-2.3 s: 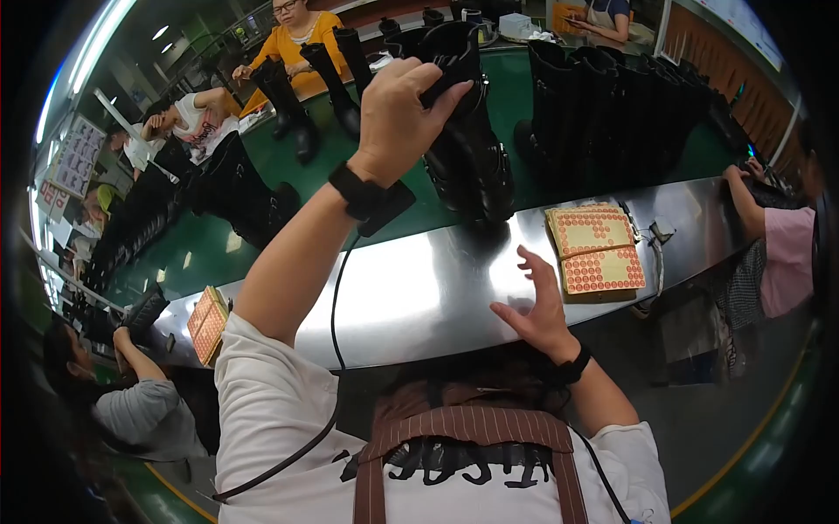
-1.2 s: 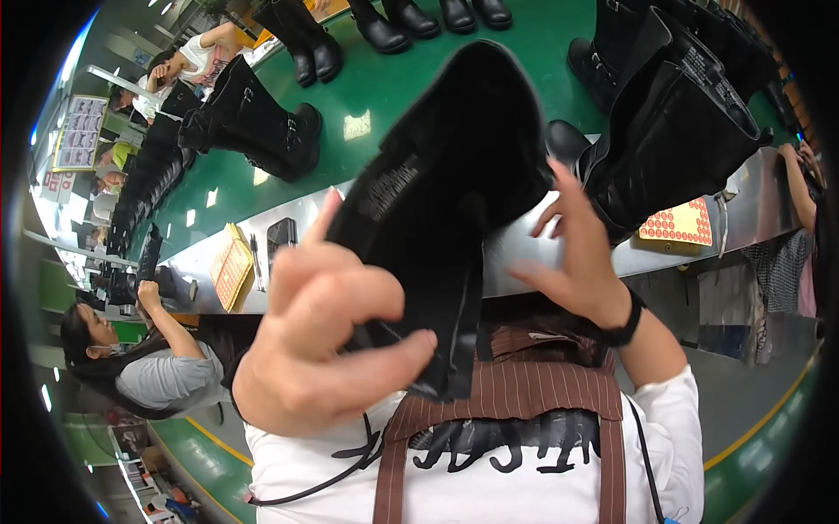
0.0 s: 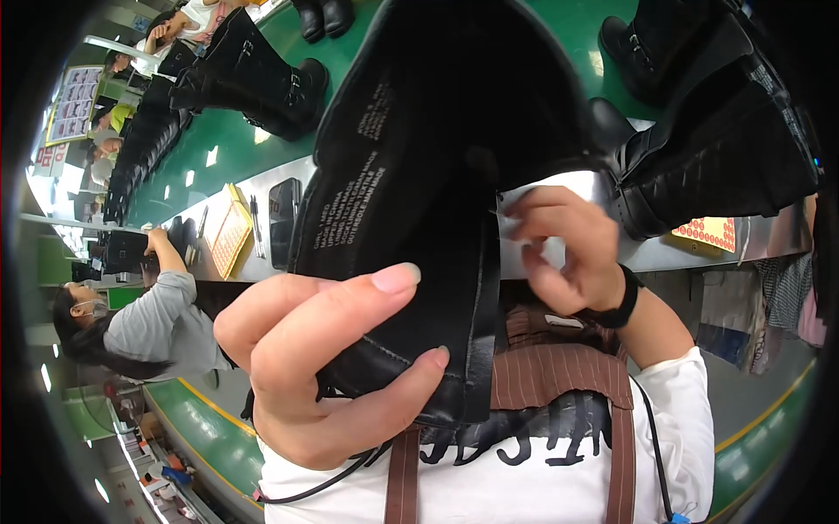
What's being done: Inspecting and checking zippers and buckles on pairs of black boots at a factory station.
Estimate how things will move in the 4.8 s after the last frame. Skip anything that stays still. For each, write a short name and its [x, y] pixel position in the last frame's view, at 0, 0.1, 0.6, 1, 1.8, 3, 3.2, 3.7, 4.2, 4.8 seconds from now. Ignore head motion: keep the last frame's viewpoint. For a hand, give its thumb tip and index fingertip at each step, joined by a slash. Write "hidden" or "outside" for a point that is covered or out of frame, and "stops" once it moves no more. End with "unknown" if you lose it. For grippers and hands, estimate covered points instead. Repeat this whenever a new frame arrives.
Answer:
black quilted buckle boot: [426, 196] [440, 195] [393, 182] [415, 111] [367, 129] [415, 115] [410, 119] [414, 106] stops
black quilted buckle boot: [708, 157] [708, 157] [708, 157] [708, 157] [708, 157] [708, 157] [694, 173] [683, 174] [671, 126] [689, 131]
left hand: [396, 396]/[431, 358] [419, 389]/[454, 359] [404, 344]/[421, 306] [385, 68]/[240, 18] [475, 210]/[463, 188] [504, 237]/[464, 237] [517, 240]/[481, 241] [590, 168]/[577, 114] [600, 189]/[599, 162] [609, 207]/[604, 210]
right hand: [520, 236]/[528, 212] [509, 251]/[473, 208] [631, 162]/[606, 135] [502, 191]/[503, 184] [478, 180]/[481, 203] unknown

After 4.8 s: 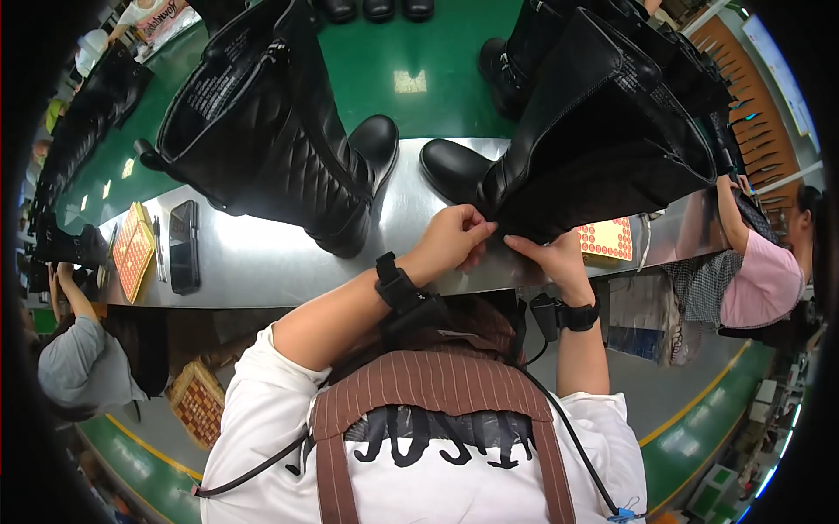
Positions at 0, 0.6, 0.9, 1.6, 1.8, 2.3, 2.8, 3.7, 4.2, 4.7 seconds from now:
black quilted buckle boot: [282, 151] [282, 151] [282, 151] [282, 151] [282, 151] [282, 151] [291, 196] [336, 40] [322, 40] [331, 34]
black quilted buckle boot: [583, 151] [584, 149] [590, 146] [588, 144] [603, 144] [538, 152] [488, 203] [442, 64] [443, 48] [456, 53]
left hand: [493, 226]/[488, 229] [546, 188]/[545, 231] [556, 194]/[551, 232] [564, 180]/[560, 221] [621, 114]/[621, 185] [342, 264]/[304, 246] [386, 201]/[379, 184] [332, 130]/[375, 114] [309, 129]/[343, 111] [323, 138]/[363, 124]
right hand: [509, 240]/[517, 215] [511, 229]/[522, 201] [654, 233]/[740, 190] [530, 241]/[555, 182] [503, 240]/[513, 210] [475, 253]/[484, 207] [416, 232]/[437, 163] [468, 125]/[432, 122] [480, 122]/[453, 114] [486, 135]/[450, 122]

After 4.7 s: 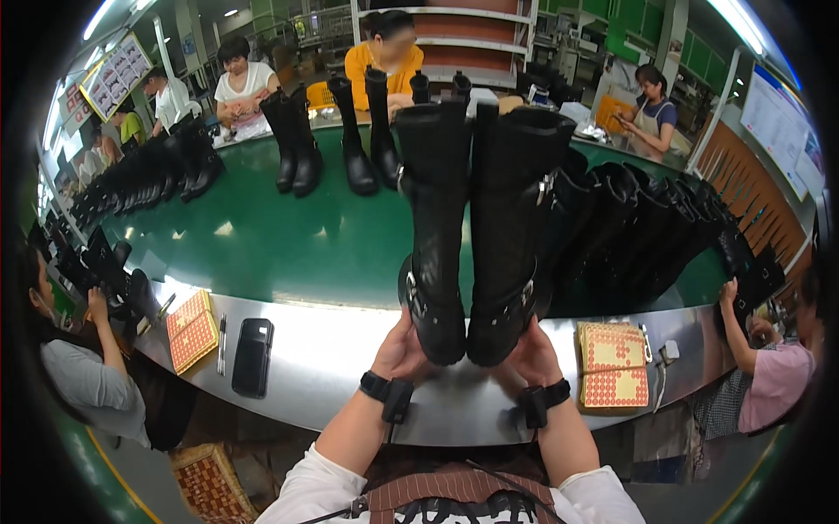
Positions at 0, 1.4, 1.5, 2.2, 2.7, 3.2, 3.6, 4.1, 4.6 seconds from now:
black quilted buckle boot: [437, 236] [492, 325] [499, 329] [528, 401] [346, 151] [465, 113] [466, 148] [458, 141] [458, 141]
black quilted buckle boot: [511, 236] [615, 291] [625, 291] [570, 328] [544, 187] [522, 120] [512, 158] [514, 143] [493, 146]
left hand: [404, 305]/[436, 297] [395, 312]/[449, 304] [397, 311]/[450, 305] [469, 351]/[498, 355] [380, 292]/[423, 302] [399, 319]/[417, 323] [399, 321]/[416, 326] [400, 321]/[416, 324] [398, 311]/[415, 317]
right hand: [534, 317]/[506, 303] [619, 293]/[639, 261] [639, 287]/[665, 256] [635, 330]/[598, 251] [527, 45]/[544, 54] [509, 62]/[521, 56] [505, 93]/[520, 87] [494, 70]/[512, 54] [565, 164]/[574, 111]

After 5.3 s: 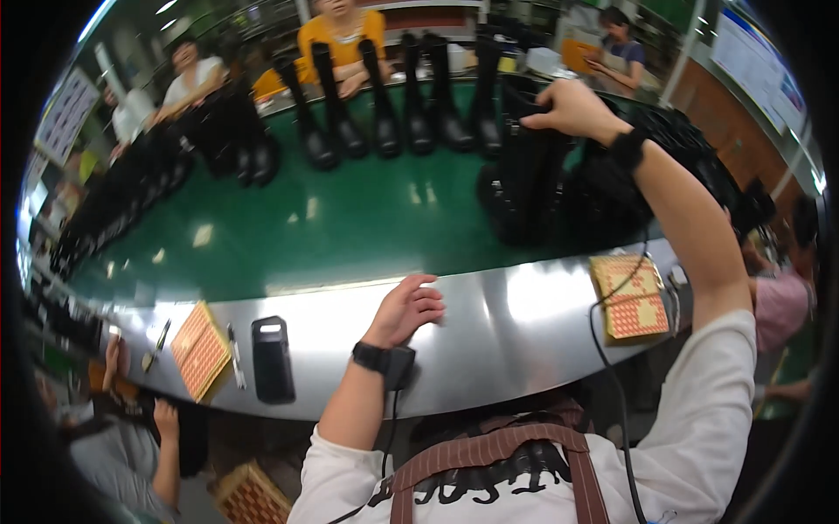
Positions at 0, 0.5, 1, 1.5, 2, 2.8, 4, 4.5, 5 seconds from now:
pair of black buckle boots: [527, 170] [344, 149] [312, 187] [309, 185] [309, 185] [309, 185] hidden hidden hidden
black quilted buckle boot: [600, 190] [600, 190] [600, 190] [584, 172] [575, 162] [468, 243] [482, 361] [468, 343] [441, 285]
black quilted buckle boot: hidden hidden [621, 162] [621, 180] [616, 179] [584, 274] [632, 267] [632, 267] [620, 267]
left hand: [416, 278]/[433, 280] [413, 282]/[429, 285] [408, 285]/[426, 286] [408, 285]/[425, 287] [405, 281]/[421, 281] [506, 325]/[487, 283] outside/[540, 480] [495, 492]/[536, 436] [514, 347]/[550, 332]
right hand: [527, 123]/[545, 110] [344, 70]/[360, 48] [337, 181]/[326, 134] [613, 155]/[626, 136] [598, 125]/[615, 113] [558, 354]/[568, 301] [506, 324]/[498, 307] [505, 292]/[495, 284] [681, 297]/[685, 243]

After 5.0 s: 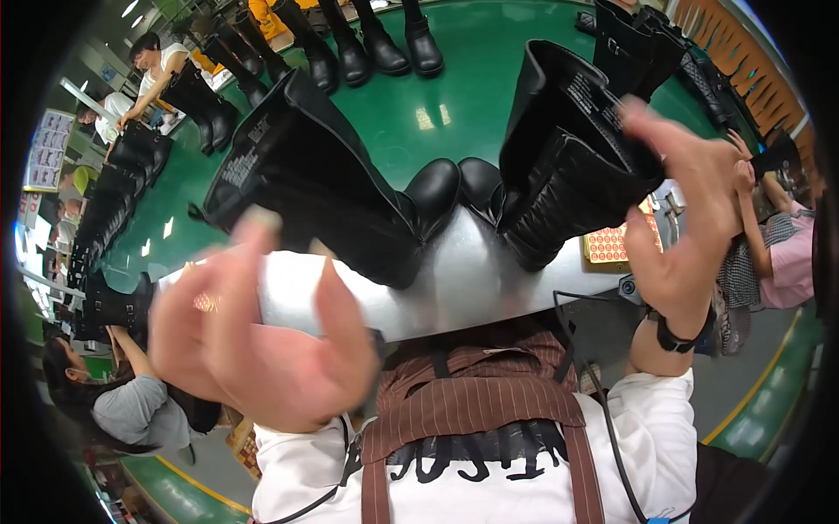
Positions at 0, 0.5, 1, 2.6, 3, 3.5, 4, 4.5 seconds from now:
black quilted buckle boot: [334, 190] [334, 190] [348, 197] [305, 187] [309, 182] [318, 181] [318, 198] [296, 209]
black quilted buckle boot: [564, 164] [582, 180] [568, 163] stops
left hand: [298, 250]/[224, 223] [446, 166]/[384, 131] [342, 204]/[302, 213] [388, 278]/[365, 249] [303, 168]/[252, 162] [337, 206]/[214, 199] [403, 274]/[390, 246] [370, 301]/[345, 303]
right hand: [654, 210]/[645, 121] [623, 314]/[636, 278] [603, 304]/[643, 293] [333, 191]/[342, 233] [348, 203]/[356, 230] [365, 212]/[371, 242] [354, 165]/[369, 230] [573, 243]/[620, 197]

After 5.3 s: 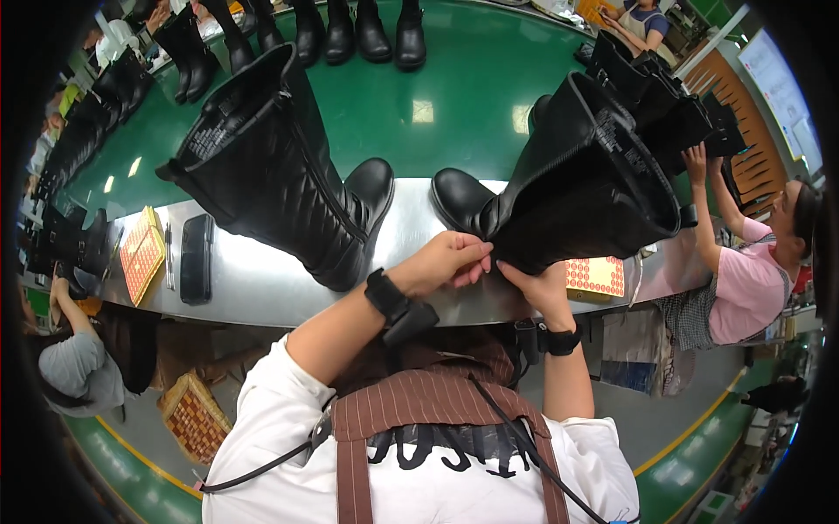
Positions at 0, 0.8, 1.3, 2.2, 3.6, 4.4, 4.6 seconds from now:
black quilted buckle boot: [282, 177] [291, 179] [295, 187] [396, 78] [371, 60] [355, 56] [394, 60]
black quilted buckle boot: [577, 190] [539, 184] [524, 197] [495, 99] [461, 62] [460, 64] [482, 81]
left hand: [492, 244]/[487, 268] [341, 280]/[316, 249] [403, 179]/[392, 153] [352, 148]/[390, 137] [340, 144]/[364, 137] [333, 146]/[352, 135] [363, 147]/[408, 140]
right hand: [502, 268]/[511, 241] [474, 273]/[482, 240] [439, 178]/[450, 154] [475, 159]/[447, 154] [495, 147]/[478, 145] [487, 155]/[471, 144] [491, 166]/[458, 148]

